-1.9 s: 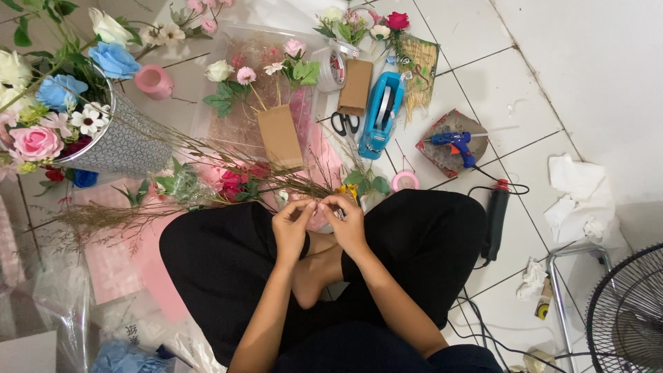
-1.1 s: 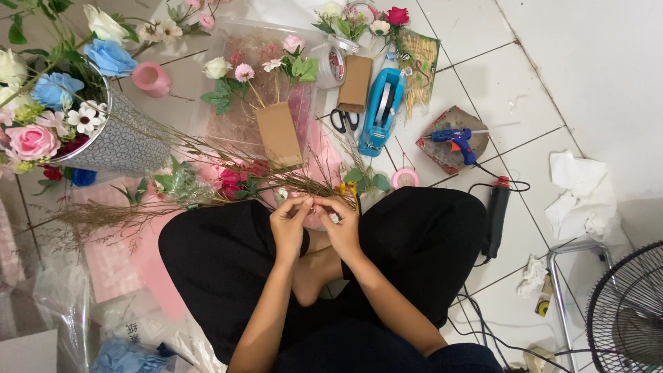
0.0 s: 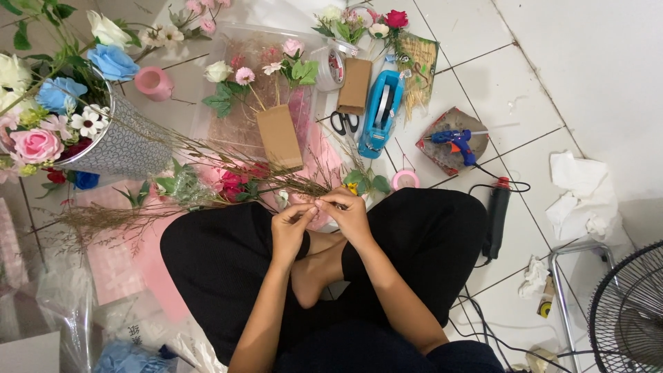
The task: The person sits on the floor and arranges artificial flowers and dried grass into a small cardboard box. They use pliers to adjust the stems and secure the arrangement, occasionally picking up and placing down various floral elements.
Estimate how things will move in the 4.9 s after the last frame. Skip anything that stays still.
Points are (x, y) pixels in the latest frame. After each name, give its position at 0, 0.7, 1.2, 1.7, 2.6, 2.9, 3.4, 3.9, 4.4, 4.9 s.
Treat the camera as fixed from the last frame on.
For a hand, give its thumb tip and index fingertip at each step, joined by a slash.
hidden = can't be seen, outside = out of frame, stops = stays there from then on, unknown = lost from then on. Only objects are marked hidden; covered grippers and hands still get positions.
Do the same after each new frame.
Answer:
right hand: (316, 204)/(317, 201) (317, 204)/(317, 199) (323, 197)/(327, 189) (322, 194)/(323, 194) (314, 200)/(316, 194) (313, 204)/(315, 201) (312, 206)/(314, 203) (314, 203)/(316, 202) (313, 204)/(314, 204) (309, 205)/(310, 203)

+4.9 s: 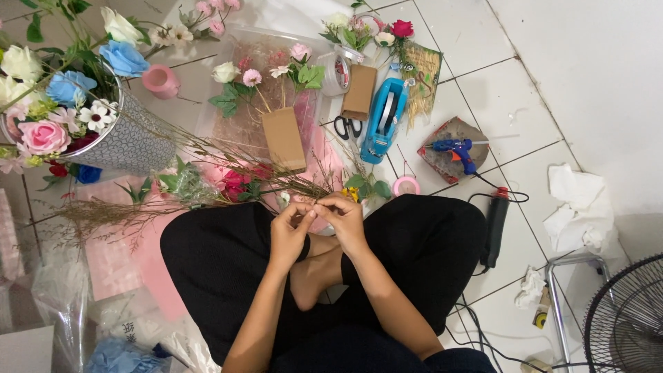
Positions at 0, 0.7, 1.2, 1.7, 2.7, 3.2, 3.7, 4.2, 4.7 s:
right hand: (314, 206)/(314, 204) (319, 202)/(319, 198) (324, 197)/(324, 197) (322, 196)/(321, 191) (336, 192)/(336, 190) (315, 208)/(317, 204) stops

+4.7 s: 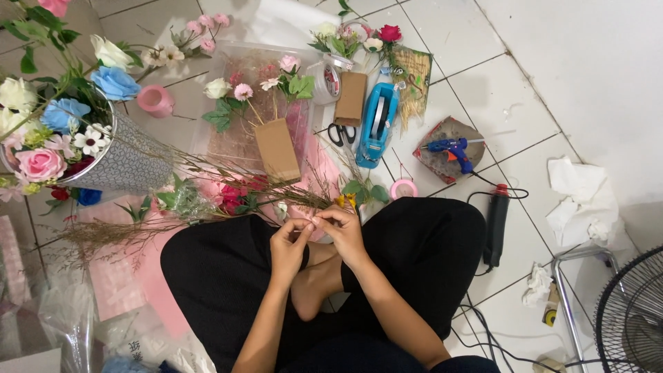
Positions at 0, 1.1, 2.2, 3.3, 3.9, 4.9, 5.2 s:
bundle of dried grass: (252, 181) (250, 183) (242, 130) (212, 126) stops
small dried grass sprig: (312, 213) (289, 207) (273, 208) (295, 174) (311, 179) (279, 183) (271, 180)
left hand: (313, 224)/(312, 222) (291, 217)/(292, 218) (273, 219)/(272, 220) (292, 194)/(291, 193) (307, 201)/(306, 198) (286, 196)/(285, 196) (281, 194)/(281, 194)
right hand: (311, 220)/(312, 219) (324, 200)/(323, 194) (259, 174)/(254, 157) (352, 181)/(339, 165) (342, 206)/(343, 189) (360, 182)/(359, 183) (389, 171)/(384, 169)

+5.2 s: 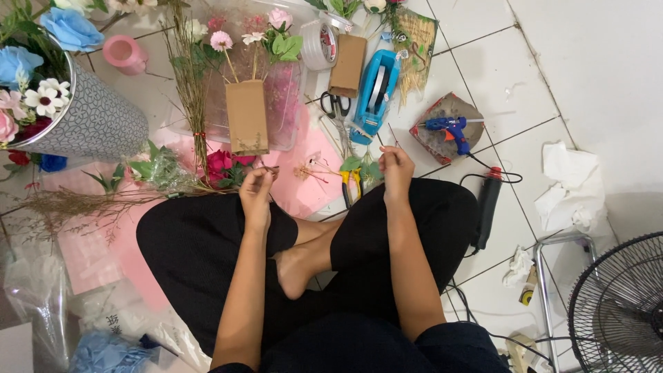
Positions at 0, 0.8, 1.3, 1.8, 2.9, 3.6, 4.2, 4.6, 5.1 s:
small dried grass sprig: (259, 155) (260, 153) (260, 153) (270, 155) (277, 153) (274, 153) (276, 153) (283, 155) (286, 152)
yellow and black pliers: (350, 180) (347, 178) (362, 156) (311, 188) stops
thin wooden skewer: hidden hidden hidden hidden hidden hidden hidden (391, 117) (399, 138)
left hand: (270, 172)/(269, 172) (271, 173)/(270, 173) (270, 173)/(271, 172) (276, 174)/(274, 173) (280, 174)/(280, 173) (277, 174)/(277, 173) (280, 174)/(279, 172) (283, 174)/(283, 173) (288, 173)/(287, 172)
right hand: (386, 152)/(381, 149) (338, 194)/(359, 173) (360, 153)/(360, 162) (316, 176)/(319, 168) (323, 161)/(324, 159) (336, 153)/(339, 154) (344, 166)/(344, 163) (389, 117)/(388, 109) (388, 150)/(396, 140)

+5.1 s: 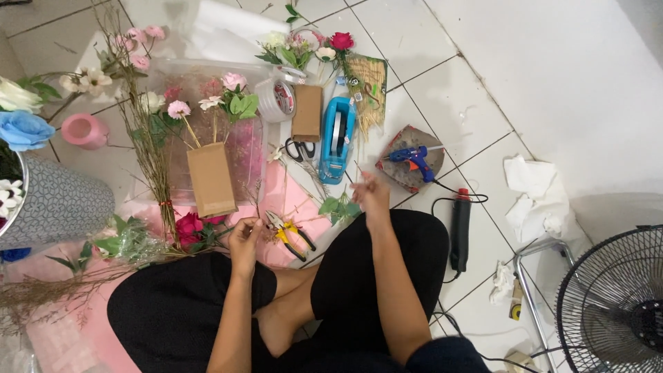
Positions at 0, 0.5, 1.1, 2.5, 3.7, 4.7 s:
small dried grass sprig: (256, 200) (250, 198) (245, 201) (234, 207) (281, 217) (290, 219)
thin wooden skewer: (362, 174) (339, 153) (312, 127) stops
thin wooden skewer: hidden hidden (361, 129) (275, 269) (271, 288) (271, 301)
left hand: (260, 220)/(259, 219) (258, 217)/(258, 217) (251, 218)/(251, 217) (249, 232)/(250, 230) (281, 253)/(279, 254) (280, 253)/(284, 255)
right hand: (354, 186)/(361, 175) (318, 233)/(314, 225) (355, 148)/(358, 139) (301, 315)/(297, 313) (285, 244)/(282, 243) (279, 251)/(282, 253)

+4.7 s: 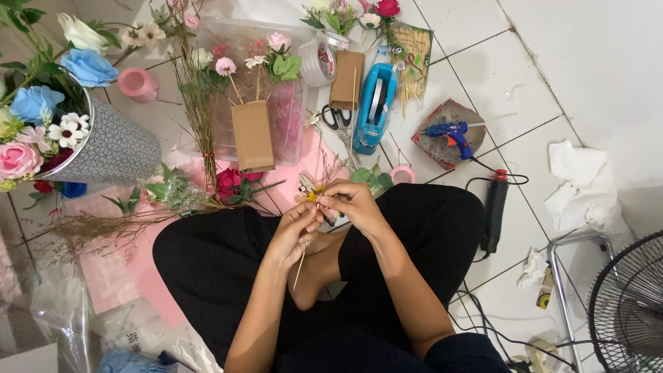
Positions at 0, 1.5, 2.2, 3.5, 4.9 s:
small dried grass sprig: (327, 174) (316, 169) (317, 167) (320, 182) (328, 190)
thin wooden skewer: (305, 249) (303, 238) (300, 241) (290, 245) (287, 240)
left hand: (315, 208)/(318, 210) (309, 201)/(314, 200) (310, 197)/(314, 194) (310, 201)/(313, 196) (314, 211)/(315, 213)
right hand: (316, 201)/(319, 204) (365, 148)/(375, 135) (366, 143)/(369, 145) (317, 203)/(317, 184) (321, 208)/(322, 203)

